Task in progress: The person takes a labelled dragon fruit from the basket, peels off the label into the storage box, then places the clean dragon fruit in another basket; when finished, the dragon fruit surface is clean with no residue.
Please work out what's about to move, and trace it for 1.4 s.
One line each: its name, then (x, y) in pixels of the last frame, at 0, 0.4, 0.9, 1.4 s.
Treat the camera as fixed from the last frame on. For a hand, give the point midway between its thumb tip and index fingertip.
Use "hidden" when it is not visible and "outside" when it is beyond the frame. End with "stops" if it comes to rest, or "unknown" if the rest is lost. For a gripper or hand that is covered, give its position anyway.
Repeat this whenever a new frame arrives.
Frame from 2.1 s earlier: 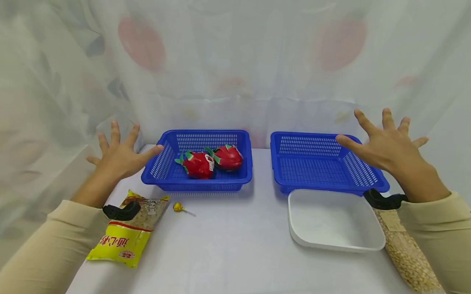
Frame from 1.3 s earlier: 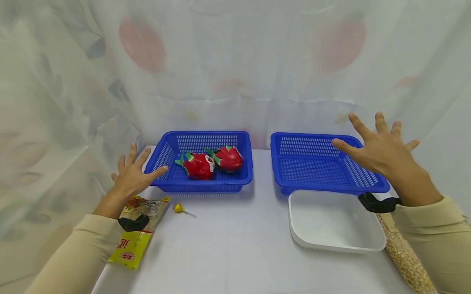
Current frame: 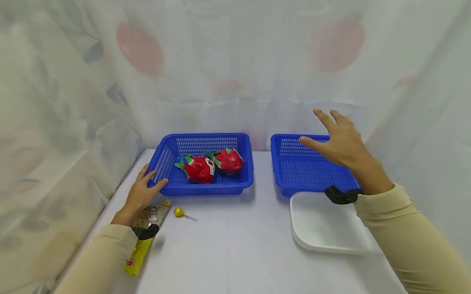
right hand: (305, 124) (278, 124) (253, 122) (232, 129)

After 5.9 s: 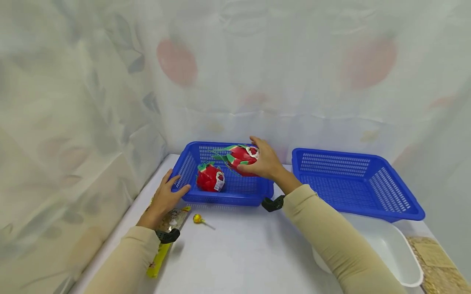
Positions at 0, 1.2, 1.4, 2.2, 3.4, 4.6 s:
red dragon fruit with green tips: (242, 159) (256, 227) (256, 236) (259, 243) (261, 246) (263, 248)
white and red fruit label: (252, 153) (270, 221) (269, 230) (271, 238) (272, 243) (267, 243)
right hand: (238, 152) (253, 221) (252, 228) (255, 239) (257, 244) (255, 247)

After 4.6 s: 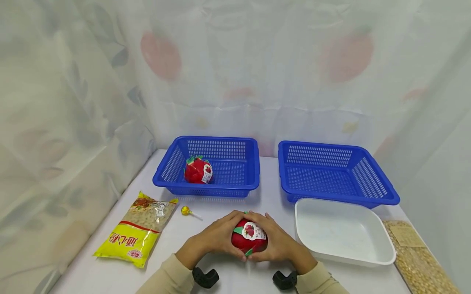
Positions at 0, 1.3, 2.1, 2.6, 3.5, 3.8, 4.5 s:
white and red fruit label: (253, 232) (258, 228) (294, 207) (309, 216) (307, 231) stops
right hand: (241, 235) (251, 220) (297, 199) (315, 209) (304, 229) (303, 233) (309, 225)

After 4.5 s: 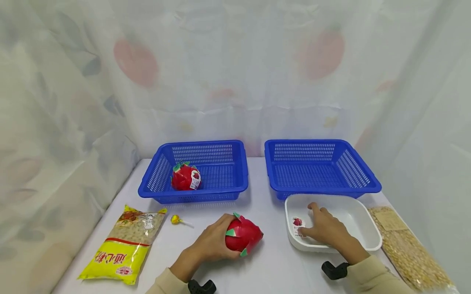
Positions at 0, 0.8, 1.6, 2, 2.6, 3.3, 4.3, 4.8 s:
red dragon fruit with green tips: (243, 235) (243, 235) (243, 235) (244, 234) (268, 186) (307, 166) (315, 165) (314, 165)
left hand: (236, 238) (237, 238) (236, 238) (238, 237) (261, 189) (303, 167) (298, 171) (287, 160)
right hand: (300, 221) (334, 187) (361, 179) (362, 186) stops

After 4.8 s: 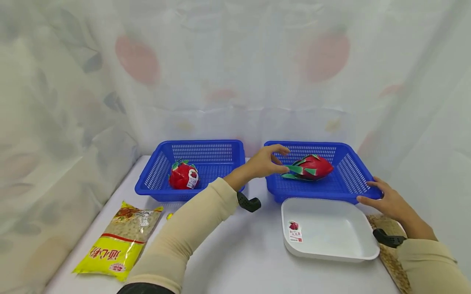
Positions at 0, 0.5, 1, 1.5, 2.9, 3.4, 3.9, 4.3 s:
left hand: (285, 162) (267, 157) (240, 153) (204, 156) (149, 179) stops
right hand: (361, 191) (361, 191) (362, 192) (362, 192) (362, 192) (363, 192) (367, 179) (339, 166)

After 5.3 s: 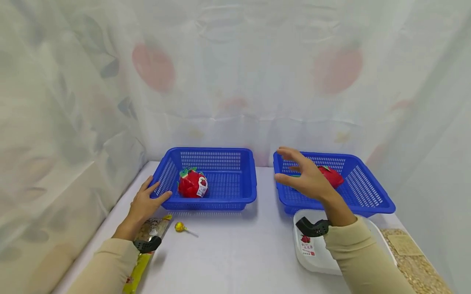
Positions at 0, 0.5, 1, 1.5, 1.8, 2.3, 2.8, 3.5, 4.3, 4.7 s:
right hand: (271, 163) (247, 166) (234, 168) (213, 169) (204, 169) (194, 173) (188, 177) (186, 178) (185, 179) (189, 173)

